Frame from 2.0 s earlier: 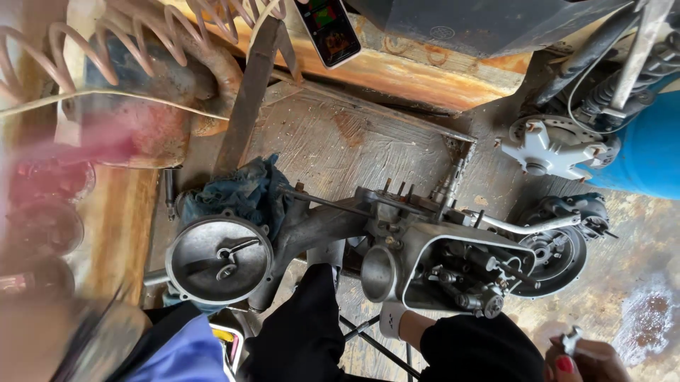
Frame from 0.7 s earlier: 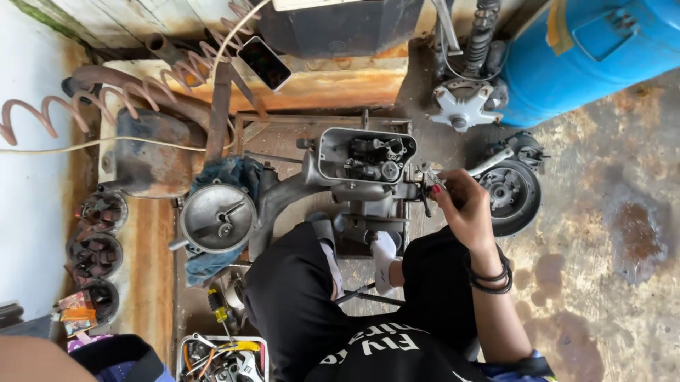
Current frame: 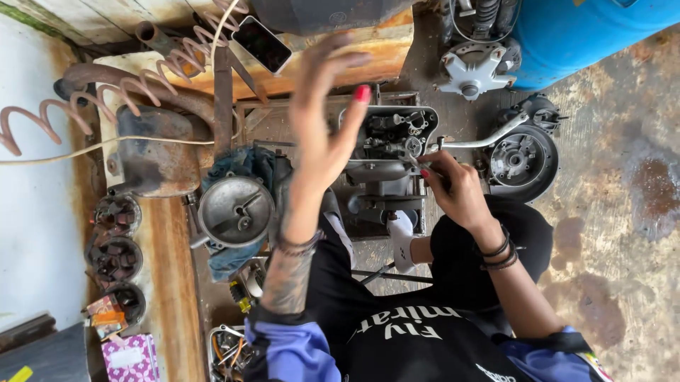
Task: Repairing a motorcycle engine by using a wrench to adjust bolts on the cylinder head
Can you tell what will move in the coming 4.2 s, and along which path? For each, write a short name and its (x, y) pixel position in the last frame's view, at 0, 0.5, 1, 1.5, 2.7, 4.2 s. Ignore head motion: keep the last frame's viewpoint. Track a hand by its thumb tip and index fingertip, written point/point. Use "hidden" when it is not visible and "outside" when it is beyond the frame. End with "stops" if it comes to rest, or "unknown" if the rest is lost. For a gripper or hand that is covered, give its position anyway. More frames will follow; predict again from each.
silver open-end wrench: (433, 173) (436, 163) (445, 157) (439, 162) (415, 192) (428, 172)
left hand: (368, 84)/(367, 58) (368, 110)/(370, 97) (375, 117)/(375, 104) (375, 122)/(376, 106) stops
right hand: (425, 171)/(421, 161) (431, 165)/(423, 158) (438, 159)/(431, 155) (428, 164)/(426, 162) (411, 189)/(409, 194) (424, 169)/(427, 172)

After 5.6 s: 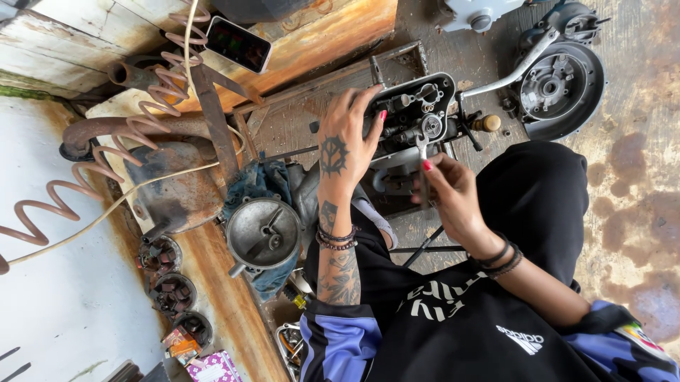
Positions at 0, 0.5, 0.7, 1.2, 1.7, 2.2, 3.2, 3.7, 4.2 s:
silver open-end wrench: (424, 173) (465, 153) (465, 142) (467, 135) (443, 160) (418, 172) (466, 125) (454, 152) (426, 176)
right hand: (427, 165)/(421, 169) (454, 159)/(454, 146) (455, 146)/(455, 140) (449, 142)/(449, 138) (439, 161)/(445, 153) (418, 170)/(420, 164) (452, 128)/(450, 125) (453, 149)/(448, 145) (421, 167)/(422, 171)

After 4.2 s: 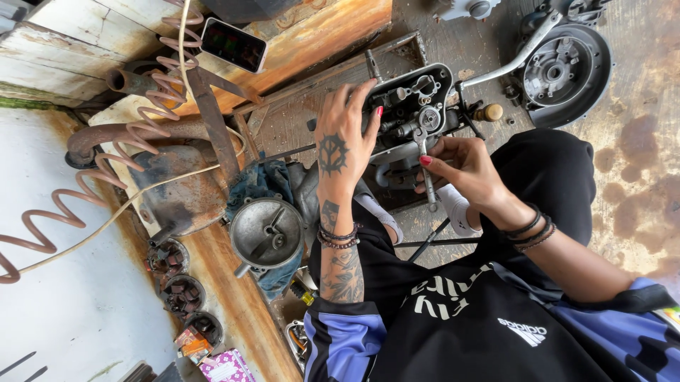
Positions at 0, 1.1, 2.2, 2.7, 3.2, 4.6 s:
silver open-end wrench: (426, 170) (452, 152) (443, 159) (414, 182) (462, 140) (452, 145)
right hand: (420, 161)/(422, 165) (441, 152)/(436, 138) (438, 154)/(436, 151) (412, 173)/(411, 176) (455, 144)/(457, 135) (445, 146)/(451, 141)

